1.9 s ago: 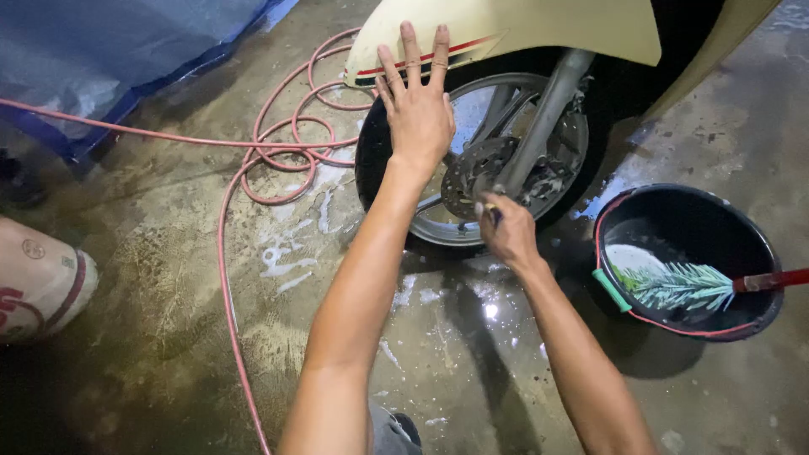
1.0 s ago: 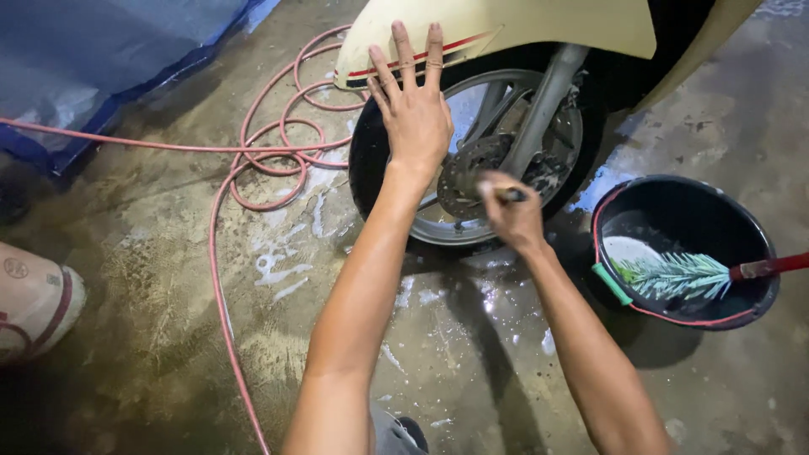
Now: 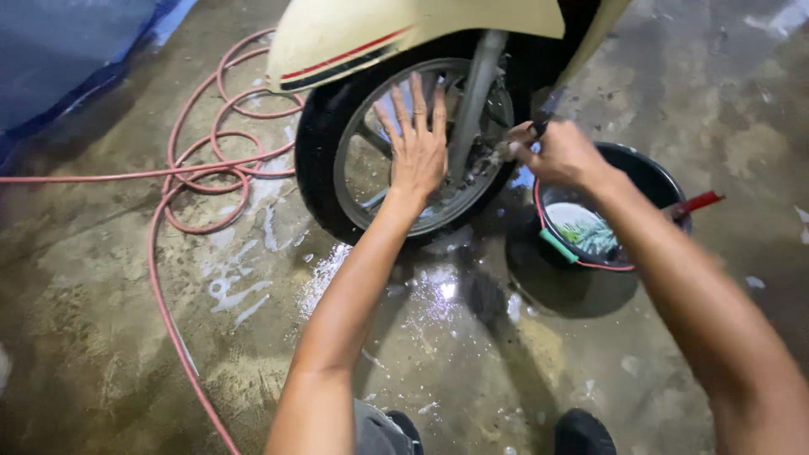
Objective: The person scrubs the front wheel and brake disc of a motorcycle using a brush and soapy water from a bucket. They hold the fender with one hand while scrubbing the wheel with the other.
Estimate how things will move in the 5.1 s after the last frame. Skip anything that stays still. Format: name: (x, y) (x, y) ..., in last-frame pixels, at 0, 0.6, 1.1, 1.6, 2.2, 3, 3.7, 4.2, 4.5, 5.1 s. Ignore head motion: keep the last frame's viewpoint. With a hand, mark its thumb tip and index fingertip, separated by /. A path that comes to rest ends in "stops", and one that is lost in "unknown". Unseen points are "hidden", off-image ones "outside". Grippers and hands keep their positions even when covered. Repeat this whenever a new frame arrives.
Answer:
small paintbrush: (525, 136) (559, 210) (558, 209) (535, 228) hidden hidden (550, 221) stops
green cloth: (575, 235) (575, 235) (575, 235) (575, 235) (552, 207) (555, 165) (516, 133) (503, 64) (500, 71) (489, 46)
black bucket: (612, 207) (612, 207) (612, 216) (593, 238) stops
red-handled bristle brush: (645, 221) (645, 221) (645, 221) (627, 280) (626, 245) (607, 260) stops
left hand: (437, 135)/(437, 87) (548, 226)/(526, 190) (544, 227)/(527, 188) (522, 228)/(520, 188) (520, 229)/(507, 199) (514, 187)/(506, 179) (466, 165)/(478, 122) (460, 149)/(462, 124) (433, 171)/(444, 150) (416, 170)/(419, 150)
right hand: (522, 150)/(513, 140) (560, 208)/(561, 212) (552, 199)/(554, 220) (531, 252)/(531, 245) (536, 205)/(538, 201) (537, 178)/(536, 169) (531, 118)/(522, 125) (492, 101)/(508, 81) (499, 120)/(509, 94) (473, 92)/(492, 69)

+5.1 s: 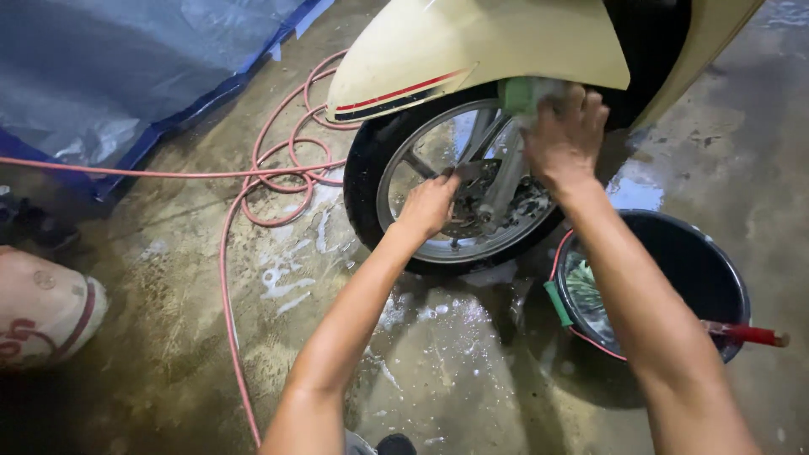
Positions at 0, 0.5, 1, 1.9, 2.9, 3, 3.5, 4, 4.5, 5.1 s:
green cloth: (528, 97) (539, 115) (499, 122) (385, 120) (416, 189) (415, 183) (395, 148) (430, 136) (367, 180) (367, 207)
left hand: (448, 200)/(455, 181) (436, 199)/(435, 191) (430, 187)/(429, 176) (422, 193)/(434, 178) (422, 186)/(427, 181) (427, 189)/(431, 183) (420, 186)/(422, 181) (423, 136)/(425, 127) (391, 112)/(407, 70) (384, 114)/(384, 67)
right hand: (521, 129)/(544, 109) (513, 146)/(524, 140) (490, 160)/(509, 157) (467, 162)/(481, 162) (477, 204)/(478, 210) (475, 200)/(473, 209) (466, 180)/(476, 170) (473, 178)/(485, 173) (454, 205)/(442, 177) (413, 231)/(421, 215)

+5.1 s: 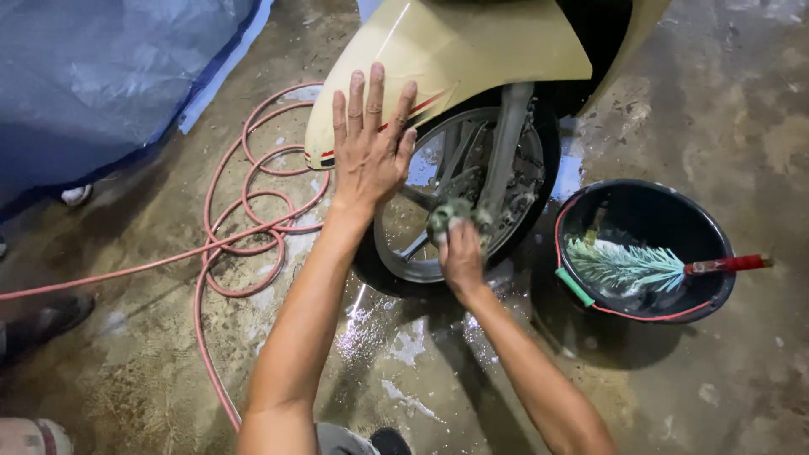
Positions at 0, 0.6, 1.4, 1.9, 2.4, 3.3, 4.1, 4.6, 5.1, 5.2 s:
green cloth: (455, 219) (450, 215) (459, 182) (461, 213) (454, 195) (454, 204) (451, 227) (451, 236) (464, 190) (468, 193)
left hand: (414, 129)/(411, 82) (409, 128)/(406, 81) (409, 127)/(408, 81) (407, 129)/(406, 82) (399, 129)/(395, 84) (400, 134)/(394, 83) (406, 119)/(374, 62) (415, 134)/(386, 73) stops
right hand: (445, 237)/(449, 219) (436, 244)/(438, 225) (462, 200)/(477, 164) (471, 208)/(481, 178) (448, 219)/(448, 208) (450, 229)/(449, 235) (439, 250)/(435, 243) (439, 259)/(436, 244) (452, 219)/(459, 198) (457, 227)/(454, 220)

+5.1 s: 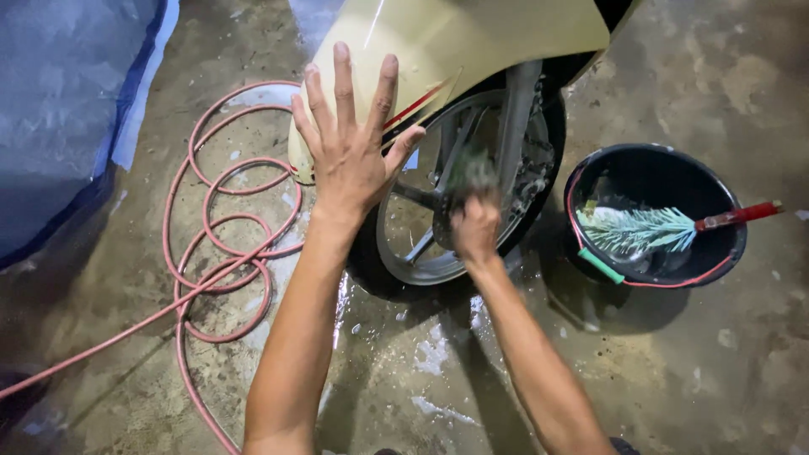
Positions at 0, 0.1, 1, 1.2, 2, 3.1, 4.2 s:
green cloth: (471, 179) (474, 181) (461, 204) (467, 200) (463, 221) (470, 182) (481, 233)
left hand: (428, 128)/(394, 64) (426, 128)/(398, 67) (415, 130)/(406, 77) stops
right hand: (463, 212)/(467, 188) (468, 219)/(462, 211) (437, 227)/(458, 193) (447, 225)/(447, 208) (459, 235)/(459, 231) (479, 182)/(478, 168) (479, 255)/(475, 241)

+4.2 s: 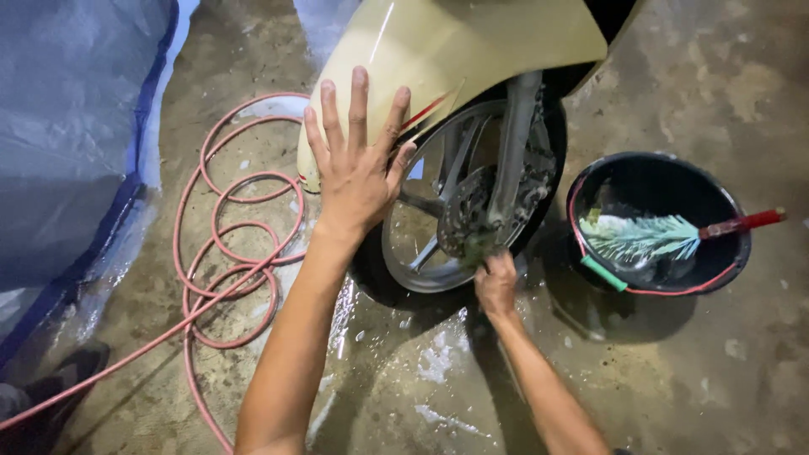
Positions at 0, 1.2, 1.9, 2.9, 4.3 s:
green cloth: (483, 246) (476, 246) (468, 201) (468, 219) (530, 111)
right hand: (482, 269)/(477, 254) (474, 266)/(470, 254) (454, 228)/(458, 203) (465, 229)/(465, 219) (521, 149)/(519, 137)

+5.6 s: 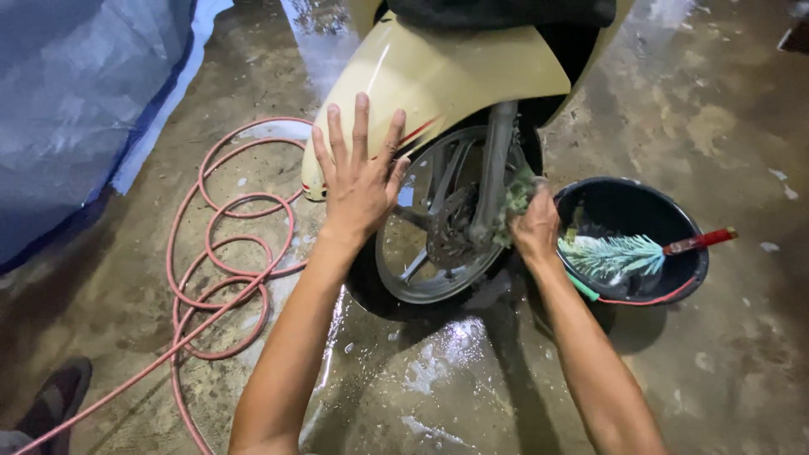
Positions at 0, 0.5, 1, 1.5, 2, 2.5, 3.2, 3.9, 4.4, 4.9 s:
small paintbrush: (573, 230) (573, 230) (573, 230) (573, 230) hidden hidden (553, 231) (576, 193) (536, 210) (544, 210)
green cloth: (516, 200) (511, 213) (509, 193) (512, 151) (501, 218) (564, 226) (585, 254) stops
left hand: (408, 160)/(401, 113) (407, 162)/(404, 111) (402, 163)/(403, 112) (404, 161)/(410, 111) (412, 156)/(410, 104) (479, 252)/(497, 210) (477, 237)/(492, 213) (474, 236)/(493, 210) (478, 237)/(493, 216) (473, 225)/(487, 206)
right hand: (521, 213)/(529, 192) (516, 227)/(515, 212) (494, 204)/(508, 191) (499, 162)/(504, 157) (514, 240)/(513, 237) (579, 233)/(585, 226) (550, 242)/(559, 235) (555, 200)/(563, 185) (519, 206)/(523, 217) (546, 221)/(535, 208)

